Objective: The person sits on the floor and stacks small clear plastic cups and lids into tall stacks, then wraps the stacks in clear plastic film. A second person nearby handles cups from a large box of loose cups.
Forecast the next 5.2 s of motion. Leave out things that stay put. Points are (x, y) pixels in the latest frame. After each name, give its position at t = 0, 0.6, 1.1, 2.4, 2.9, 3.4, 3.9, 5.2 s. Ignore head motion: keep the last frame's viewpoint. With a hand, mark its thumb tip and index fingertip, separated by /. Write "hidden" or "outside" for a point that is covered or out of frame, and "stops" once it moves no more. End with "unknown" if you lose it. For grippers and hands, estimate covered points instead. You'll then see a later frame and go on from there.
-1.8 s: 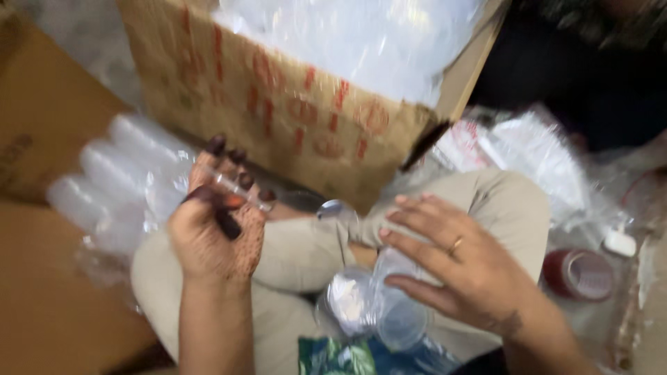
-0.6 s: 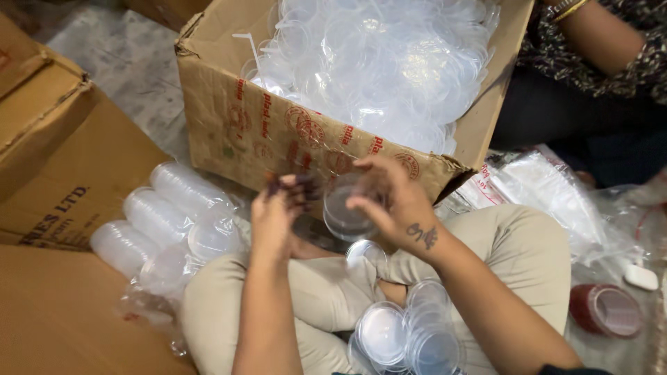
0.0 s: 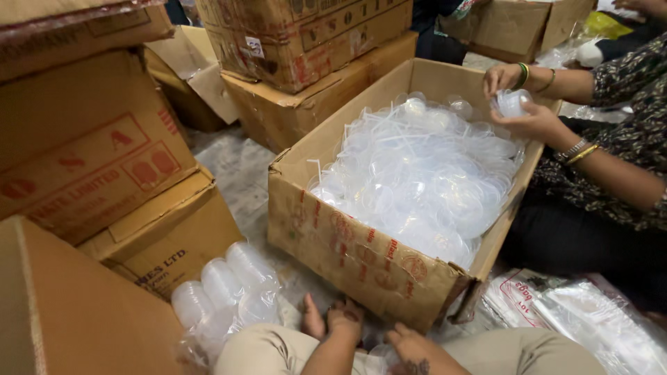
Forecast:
clear round plastic lid: (381, 358) outside hidden hidden hidden hidden hidden hidden
clear plastic bag of lids: (238, 321) (238, 321) (238, 321) (238, 321) (238, 321) (238, 321) (228, 309) (321, 301)
left hand: (361, 322)/(360, 300) (358, 331)/(353, 319) outside outside outside (228, 357)/(214, 314) (175, 248)/(174, 259) (278, 249)/(271, 267)
right hand: (391, 368)/(386, 332) outside outside outside outside outside outside outside/(460, 373)

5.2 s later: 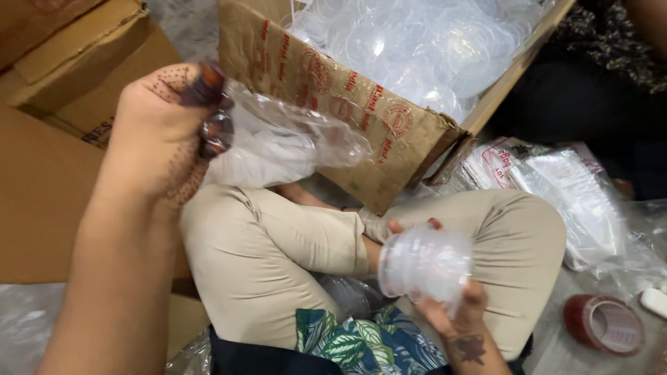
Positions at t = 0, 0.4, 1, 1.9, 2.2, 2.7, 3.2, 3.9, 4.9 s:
tall stack of clear lids: (425, 266) (496, 204) (340, 178) hidden hidden hidden hidden (374, 202) (369, 199)
short stack of clear lids: (349, 295) (349, 295) (349, 295) (349, 295) (349, 295) (349, 295) (349, 295) (349, 295) (333, 287)
clear plastic bag of lids: (279, 141) (275, 179) (285, 215) (329, 161) (339, 171) (376, 198) (389, 218) (357, 210) (358, 210)
left hand: (219, 72)/(214, 99) (293, 138)/(265, 129) (322, 125)/(321, 113) (296, 88)/(273, 88) (295, 110)/(268, 115) (335, 155)/(307, 175) (353, 166)/(326, 182) (336, 153)/(312, 169) (328, 149)/(305, 163)
right hand: (466, 281)/(430, 222) (511, 260)/(501, 154) (340, 213)/(310, 198) (332, 155)/(331, 134) (345, 157)/(348, 140) (365, 201)/(342, 163) (357, 208)/(350, 184) (382, 297)/(389, 246) (347, 320)/(344, 269)

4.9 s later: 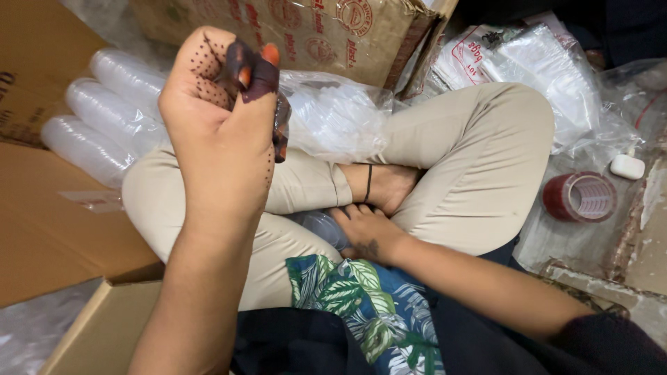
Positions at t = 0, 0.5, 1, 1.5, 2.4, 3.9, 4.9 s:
tall stack of clear lids: (342, 117) (331, 123) (334, 127) (329, 127) (315, 145) hidden hidden
short stack of clear lids: (323, 229) (329, 230) (322, 228) (322, 231) (424, 185) (306, 206) (308, 174)
clear plastic bag of lids: (331, 117) (318, 121) (322, 125) (318, 127) (298, 154) (298, 146) (300, 140)
left hand: (273, 60)/(246, 84) (259, 66)/(233, 86) (261, 64)/(237, 85) (265, 80)/(239, 101) (273, 215)/(273, 169) (280, 205)/(272, 202) (278, 203)/(266, 206)
right hand: (344, 256)/(330, 208) (354, 239)/(331, 208) (326, 251)/(315, 205) (330, 237)/(336, 217) (436, 180)/(533, 124) (303, 230)/(293, 193) (306, 199)/(314, 148)

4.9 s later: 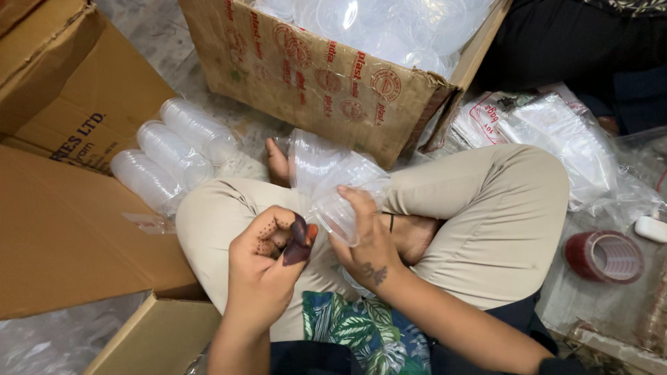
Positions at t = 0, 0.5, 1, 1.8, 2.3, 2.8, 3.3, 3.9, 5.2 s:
short stack of clear lids: (339, 211) (344, 214) (344, 194) (346, 194) (345, 193) (351, 196) (357, 199) (350, 197) (372, 194)
clear plastic bag of lids: (333, 182) (336, 183) (336, 183) (343, 184) (342, 186) (343, 183) (345, 190) (350, 192) (360, 188)
left hand: (310, 236)/(300, 237) (314, 232)/(302, 232) (325, 237)/(318, 235) (313, 237)/(305, 235) (317, 239)/(309, 241) (338, 237)/(333, 236) (378, 286)/(379, 284) (343, 280)/(336, 283) (342, 222)/(337, 217)
right hand: (333, 235)/(344, 190) (330, 254)/(316, 213) (321, 223)/(313, 185) (317, 246)/(309, 213) (309, 225)/(300, 176) (316, 202)/(349, 151) (339, 207)/(362, 169) (350, 210)/(377, 170) (371, 268)/(359, 251)

